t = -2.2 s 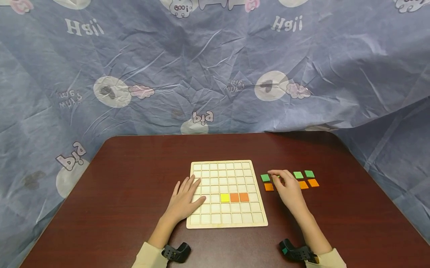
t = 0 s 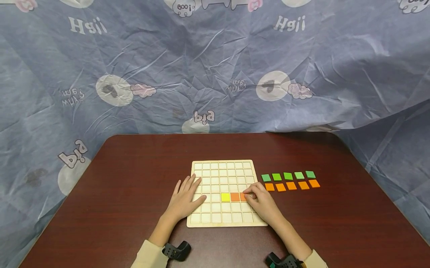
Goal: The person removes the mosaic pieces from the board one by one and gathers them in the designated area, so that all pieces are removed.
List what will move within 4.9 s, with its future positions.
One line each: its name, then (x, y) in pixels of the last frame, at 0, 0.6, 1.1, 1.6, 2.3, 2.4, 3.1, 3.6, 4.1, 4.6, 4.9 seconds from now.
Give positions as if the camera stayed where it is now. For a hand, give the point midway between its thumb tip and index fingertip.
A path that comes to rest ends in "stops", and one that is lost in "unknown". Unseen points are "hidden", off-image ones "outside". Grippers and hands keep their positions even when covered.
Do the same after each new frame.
orange square tile: (244, 197) (244, 197) (253, 195) (271, 198) stops
right hand: (249, 195) (248, 195) (256, 193) (273, 197) (276, 198) (276, 198) (277, 195) (266, 193) (245, 192) (241, 195) (241, 196)

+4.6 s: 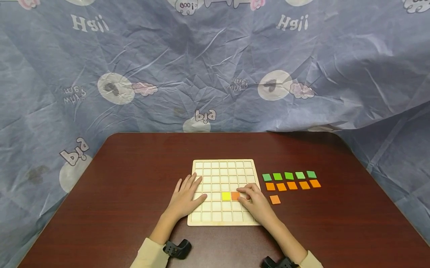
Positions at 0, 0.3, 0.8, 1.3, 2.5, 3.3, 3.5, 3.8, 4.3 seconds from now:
orange square tile: (235, 196) (235, 196) (236, 196) (237, 197) (265, 193) (287, 197) stops
right hand: (242, 194) (242, 196) (242, 196) (242, 198) (268, 192) (290, 196) stops

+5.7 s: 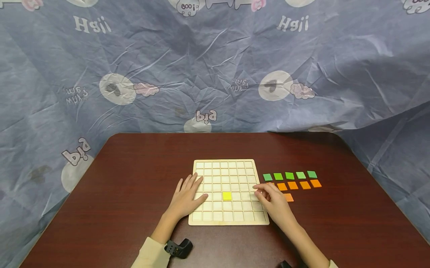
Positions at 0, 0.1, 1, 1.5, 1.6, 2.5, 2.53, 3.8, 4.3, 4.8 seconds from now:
yellow square tile: (227, 196) (227, 196) (227, 196) (227, 196) (227, 196) (229, 198) (230, 197) (266, 189) (295, 190) (302, 194)
right hand: (259, 192) (253, 192) (235, 194) (234, 196) (233, 196) (235, 198) (235, 198) (271, 189) (299, 188) (305, 193)

